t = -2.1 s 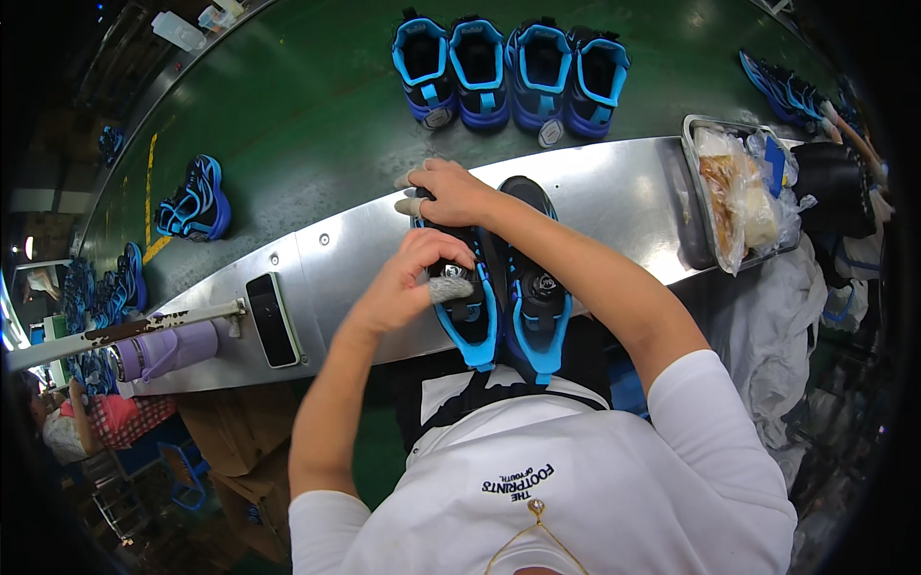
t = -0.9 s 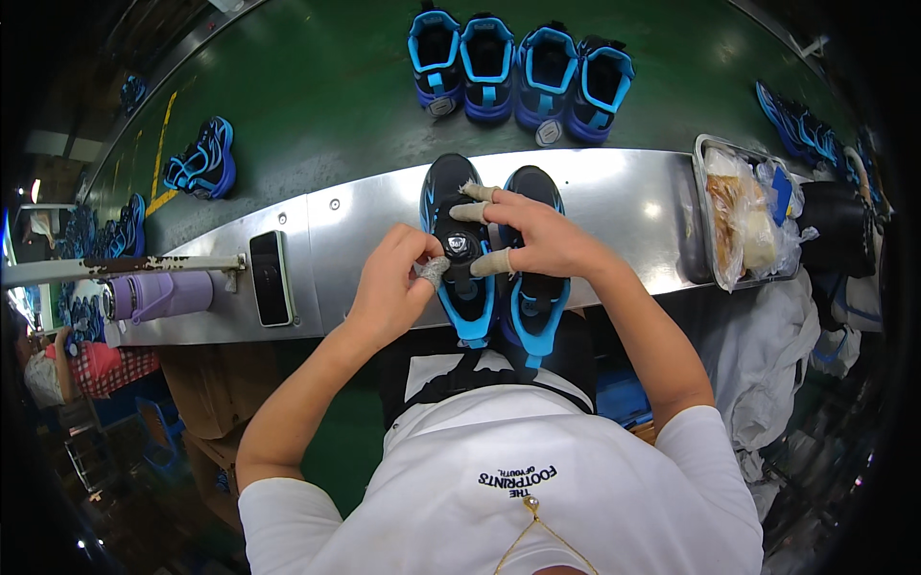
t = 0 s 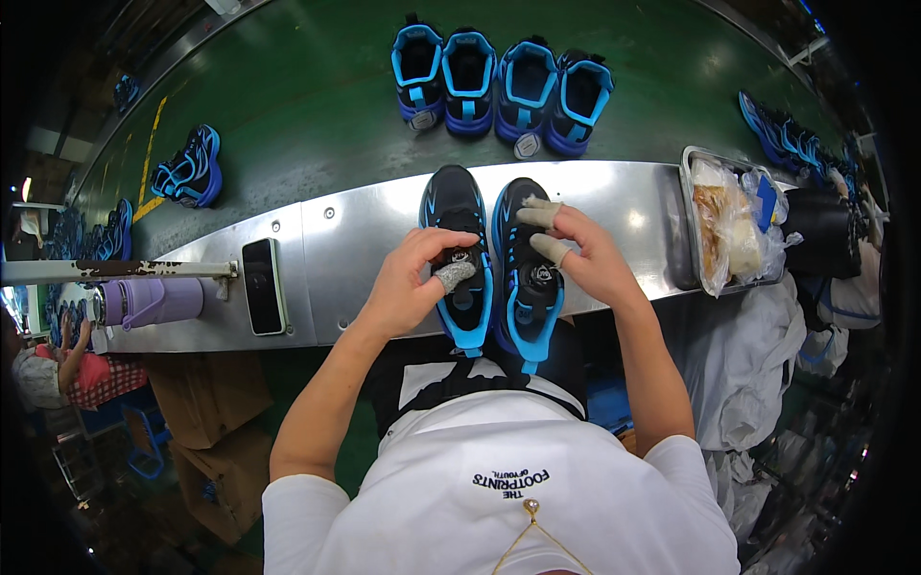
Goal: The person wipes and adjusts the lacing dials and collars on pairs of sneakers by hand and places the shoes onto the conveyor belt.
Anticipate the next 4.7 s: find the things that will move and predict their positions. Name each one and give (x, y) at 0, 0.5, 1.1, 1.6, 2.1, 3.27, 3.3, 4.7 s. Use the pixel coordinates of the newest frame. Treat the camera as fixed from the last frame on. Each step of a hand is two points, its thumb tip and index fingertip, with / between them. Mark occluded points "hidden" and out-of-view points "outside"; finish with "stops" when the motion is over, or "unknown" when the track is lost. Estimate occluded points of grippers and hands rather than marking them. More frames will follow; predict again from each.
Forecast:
black and blue sneaker: (459, 259) (457, 242) (351, 158) (280, 118) stops
black and blue sneaker: (528, 270) (528, 270) (427, 172) (331, 104) stops
black and blue sneaker: (419, 73) (419, 73) (463, 69) (486, 154) (440, 257) (434, 239) (435, 239) (424, 204)
black and blue sneaker: (469, 82) (469, 82) (529, 70) (559, 159) (504, 277) (500, 285) (501, 287) (511, 206)
left hand: (454, 271)/(468, 244) (485, 369)/(508, 332) (415, 240)/(408, 213) (383, 178)/(381, 143) (426, 250)/(437, 211) (427, 276)/(451, 251) (427, 274)/(451, 249) (495, 259)/(523, 221)
right hand: (539, 243)/(524, 215) (549, 186)/(543, 166) (487, 98)/(511, 80) (523, 208)/(538, 195) (522, 276)/(500, 237) (499, 314)/(487, 300) (499, 308)/(487, 295) (549, 236)/(539, 210)

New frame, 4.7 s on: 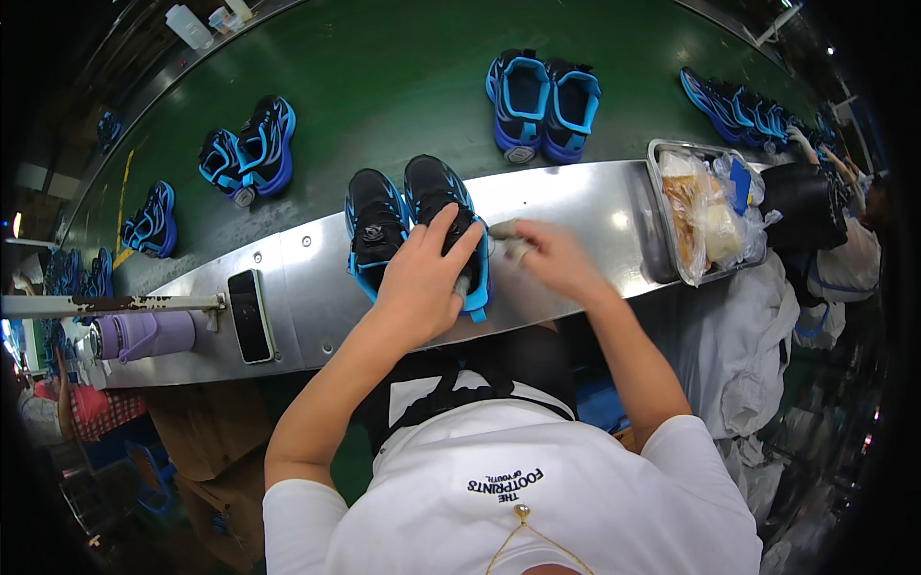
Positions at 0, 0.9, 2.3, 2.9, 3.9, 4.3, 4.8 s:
black and blue sneaker: (376, 234) (390, 245) (397, 243) stops
black and blue sneaker: (446, 230) (455, 235) (472, 228) (475, 225) (481, 228) (481, 229) (501, 232)
left hand: (453, 282)/(476, 240) (407, 258)/(421, 240) (483, 270)/(497, 257) (486, 271)/(497, 254) (492, 273)/(503, 266) (491, 271)/(503, 262) (496, 282)/(506, 284)
right hand: (508, 252)/(497, 226) (459, 231)/(430, 207) (479, 236)/(451, 208) (482, 241)/(456, 210) (485, 240)/(467, 208) (485, 241)/(460, 209) (529, 201)/(518, 169)

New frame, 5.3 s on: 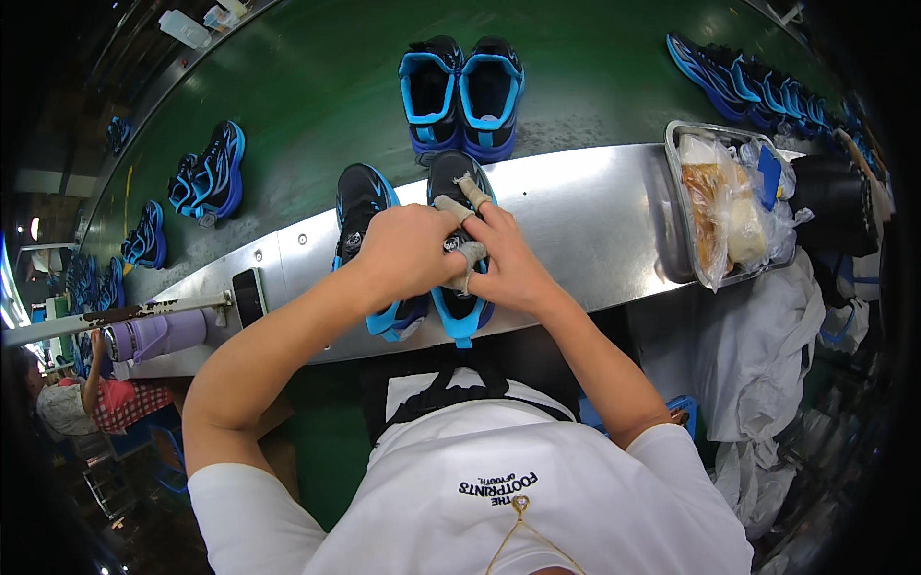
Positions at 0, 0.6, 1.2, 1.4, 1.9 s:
black and blue sneaker: (374, 244) (374, 244) (399, 241) (408, 241) (444, 253)
black and blue sneaker: (460, 247) (466, 245) (477, 240) (546, 245) (559, 242)
left hand: (453, 260)/(440, 245) (464, 264)/(478, 231) (386, 237)/(389, 217) (393, 246)/(399, 228) (416, 283)/(442, 266)
right hand: (453, 277)/(449, 205) (491, 237)/(485, 193) (491, 274)/(488, 205) (586, 277)/(560, 217) (435, 206)/(424, 174)

